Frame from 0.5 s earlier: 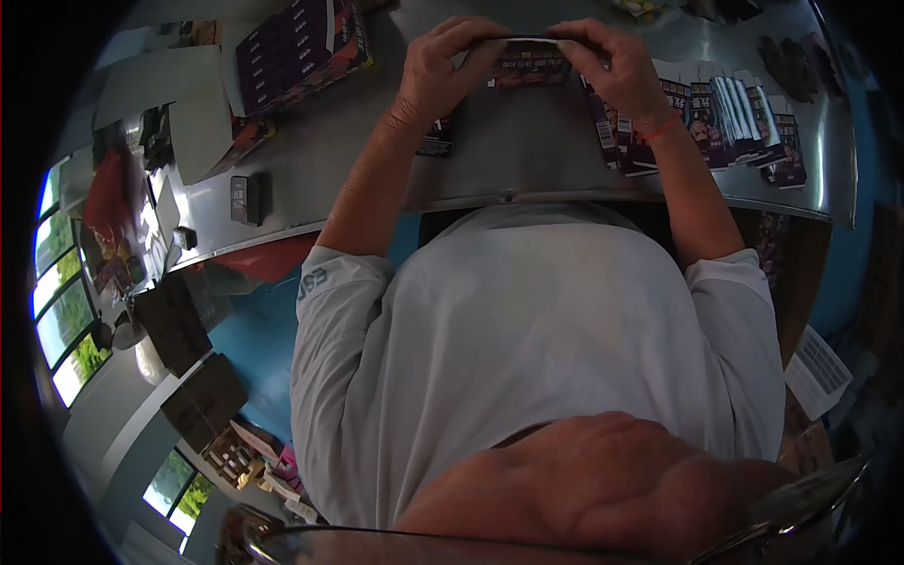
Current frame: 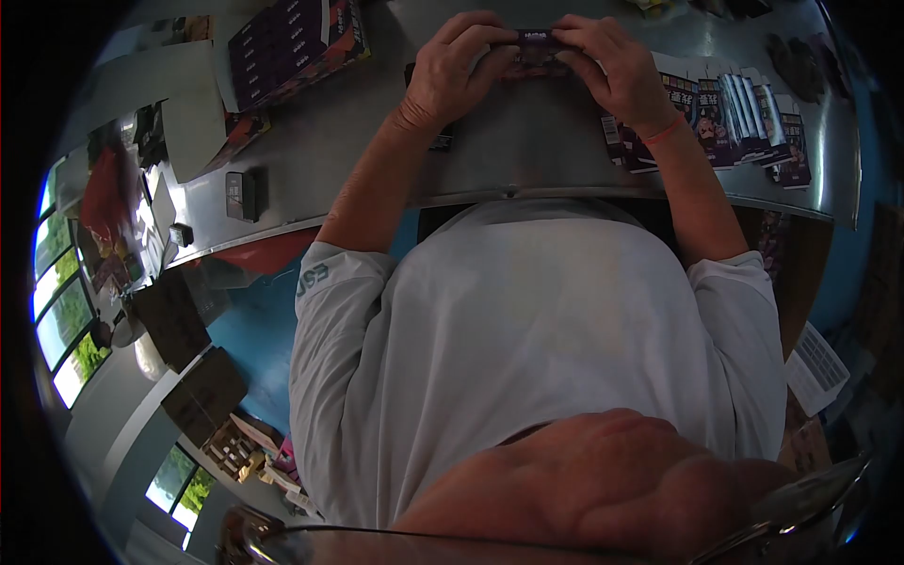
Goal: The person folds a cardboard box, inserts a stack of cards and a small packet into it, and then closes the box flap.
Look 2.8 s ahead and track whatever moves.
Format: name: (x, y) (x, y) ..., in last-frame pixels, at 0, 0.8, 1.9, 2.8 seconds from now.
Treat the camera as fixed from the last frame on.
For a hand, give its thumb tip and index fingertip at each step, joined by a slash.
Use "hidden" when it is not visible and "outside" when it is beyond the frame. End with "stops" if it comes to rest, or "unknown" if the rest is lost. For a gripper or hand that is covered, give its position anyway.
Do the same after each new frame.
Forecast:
left hand: (508, 51)/(510, 35) (505, 61)/(519, 41) (482, 41)/(486, 35) (487, 46)/(485, 33)
right hand: (566, 50)/(558, 33) (580, 26)/(570, 35) (554, 37)/(554, 36) (567, 42)/(553, 30)

